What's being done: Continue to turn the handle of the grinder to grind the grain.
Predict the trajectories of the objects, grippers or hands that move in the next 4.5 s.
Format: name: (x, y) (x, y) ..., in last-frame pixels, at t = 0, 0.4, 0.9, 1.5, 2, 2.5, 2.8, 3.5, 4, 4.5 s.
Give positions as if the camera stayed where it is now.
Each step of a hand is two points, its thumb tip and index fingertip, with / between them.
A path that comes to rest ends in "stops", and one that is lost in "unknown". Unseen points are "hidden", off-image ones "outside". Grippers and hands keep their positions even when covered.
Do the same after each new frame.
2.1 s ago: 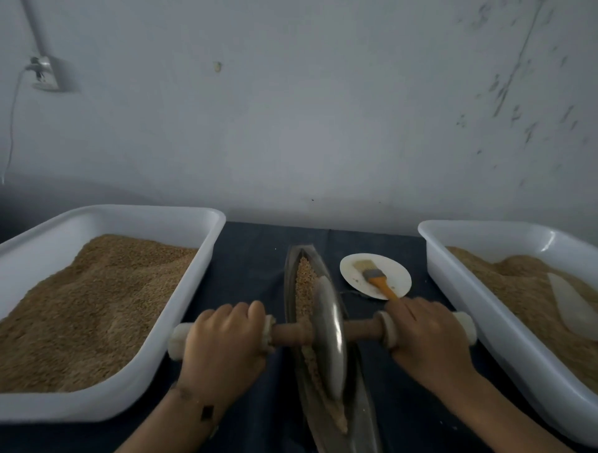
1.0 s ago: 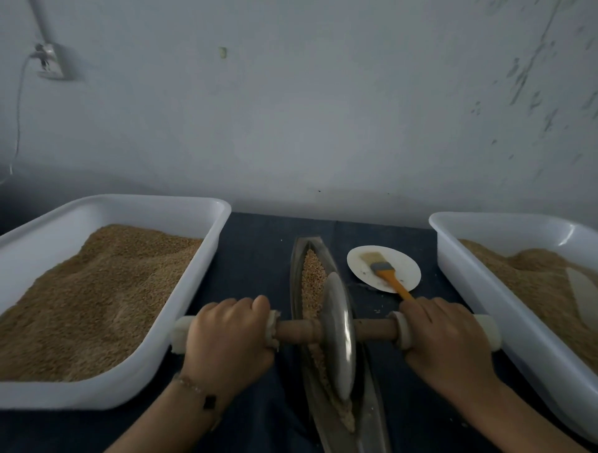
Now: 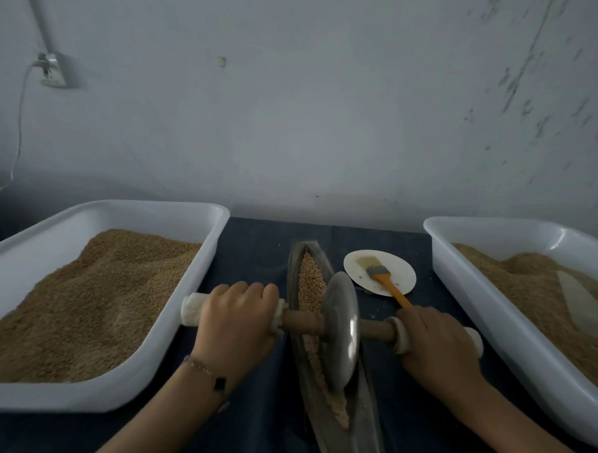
metal grinding wheel with wooden handles: (340, 328) (312, 279) (332, 338) (320, 293) (328, 314) (325, 301) (337, 341) (321, 300) (330, 299) (327, 338)
left hand: (260, 336)/(261, 323) (265, 279)/(260, 280) (256, 366)/(251, 355) (269, 290)/(261, 290) (268, 316)/(260, 314) (277, 294)/(265, 298) (259, 365)/(255, 353) (273, 298)/(262, 297) (283, 287)/(269, 290) (262, 347)/(252, 353)
right hand: (404, 356)/(400, 335) (368, 276)/(367, 266) (399, 325)/(403, 322) (379, 298)/(379, 286) (390, 323)/(387, 309) (382, 305)/(377, 290) (422, 359)/(412, 340) (383, 297)/(376, 283) (375, 311)/(372, 305) (393, 322)/(392, 313)

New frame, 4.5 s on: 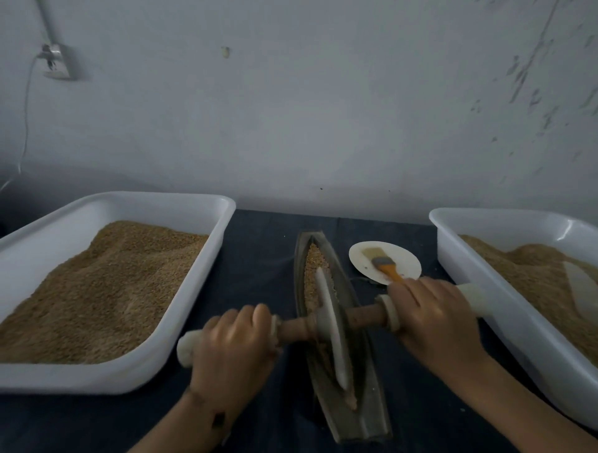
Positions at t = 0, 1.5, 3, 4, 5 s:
metal grinding wheel with wooden handles: (333, 325) (325, 269) (327, 258) (317, 272) (330, 296)
left hand: (270, 334)/(260, 339) (275, 270)/(268, 271) (284, 248)/(275, 252) (279, 273)/(266, 278) (277, 301)/(269, 295)
right hand: (398, 310)/(397, 302) (371, 273)/(371, 270) (368, 272)/(360, 270) (367, 276)/(370, 264) (381, 300)/(379, 286)

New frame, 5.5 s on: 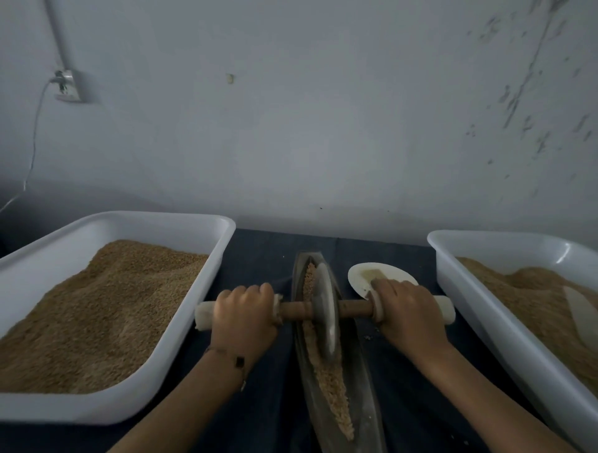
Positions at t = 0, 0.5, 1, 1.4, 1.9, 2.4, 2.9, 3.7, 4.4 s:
metal grinding wheel with wooden handles: (325, 310) (330, 330) (327, 299) (342, 354) (321, 297) (323, 326) (318, 284) (324, 280) (337, 328)
left hand: (274, 320)/(267, 313) (262, 357)/(263, 343) (274, 295)/(272, 285) (256, 376)/(258, 360) (273, 289)/(266, 290) (257, 329)/(252, 332) (272, 285)/(262, 293) (279, 273)/(266, 277) (268, 314)/(265, 323)
right hand: (381, 311)/(381, 300) (394, 343)/(390, 324) (380, 305)/(381, 298) (402, 341)/(408, 342) (372, 297)/(372, 291) (390, 318)/(388, 305) (368, 284)/(370, 281) (373, 293)/(374, 292) (390, 336)/(394, 324)

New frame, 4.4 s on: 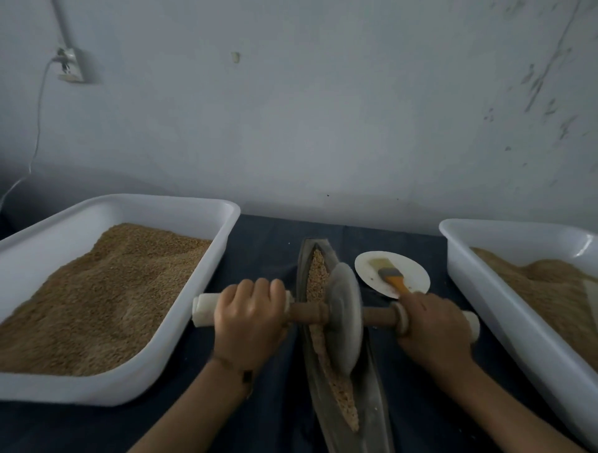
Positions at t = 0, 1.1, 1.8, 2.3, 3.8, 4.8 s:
metal grinding wheel with wooden handles: (343, 317) (349, 317) (333, 269) (338, 330) (334, 289) (335, 314)
left hand: (273, 301)/(270, 310) (274, 304)/(273, 312) (288, 256)/(273, 259) (265, 321)/(256, 333) (271, 303)/(267, 300) (273, 308)/(261, 319)
right hand: (398, 326)/(403, 314) (397, 324)/(400, 312) (383, 291)/(382, 289) (402, 311)/(411, 314) (385, 291)/(385, 285) (393, 307)/(401, 304)

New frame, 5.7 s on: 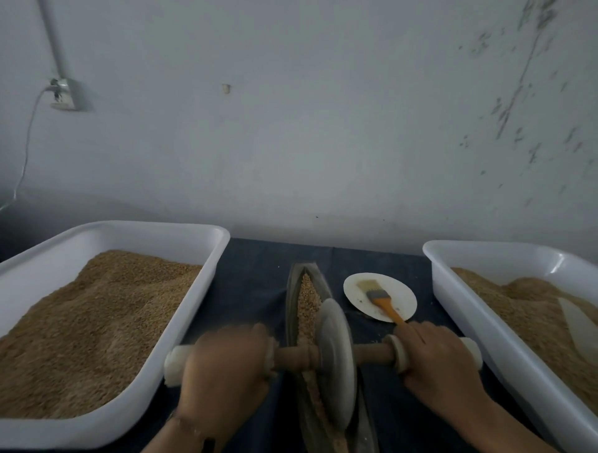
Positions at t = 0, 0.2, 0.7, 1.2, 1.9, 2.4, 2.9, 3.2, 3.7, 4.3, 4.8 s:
metal grinding wheel with wooden handles: (335, 360) (325, 353) (323, 295) (328, 316) (323, 316) (322, 340) (323, 318) (317, 300) (346, 370) (309, 298) (326, 361)
left hand: (254, 386)/(252, 367) (257, 383)/(254, 364) (276, 285)/(265, 285) (274, 307)/(265, 304) (269, 312)/(258, 320) (258, 330)/(249, 348) (266, 318)/(257, 319) (268, 298)/(257, 306) (251, 379)/(255, 370) (271, 294)/(262, 297) (260, 401)/(253, 375)
right hand: (405, 375)/(399, 353) (406, 367)/(397, 344) (365, 302)/(367, 302) (378, 322)/(370, 304) (377, 320)/(373, 313) (385, 327)/(385, 318) (376, 320)/(370, 311) (377, 306)/(369, 303) (415, 416)/(406, 380) (358, 296)/(357, 286) (401, 381)/(392, 355)

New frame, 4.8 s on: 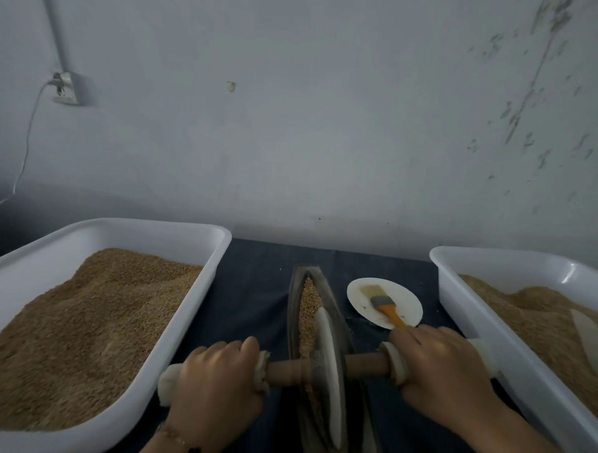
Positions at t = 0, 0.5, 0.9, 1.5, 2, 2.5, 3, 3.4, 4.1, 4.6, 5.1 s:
metal grinding wheel with wooden handles: (329, 372) (315, 301) (345, 366) (320, 296) (338, 357) (328, 314) (318, 312) (334, 368) (324, 332) (332, 358) (316, 298)
left hand: (258, 413)/(252, 385) (269, 293)/(261, 295) (259, 400)/(263, 373) (272, 293)/(263, 298) (278, 348)/(269, 340) (278, 307)/(267, 307) (275, 308)/(264, 305) (255, 407)/(251, 384) (273, 325)/(264, 320) (251, 390)/(250, 368) (267, 292)/(259, 290)
right hand: (406, 394)/(398, 367) (362, 300)/(364, 293) (390, 386)/(393, 367) (360, 299)/(365, 294) (389, 362)/(387, 351) (372, 320)/(375, 316) (372, 317)/(373, 306) (408, 388)/(404, 361) (389, 343)/(388, 328) (407, 376)/(403, 360) (378, 295)/(375, 293)

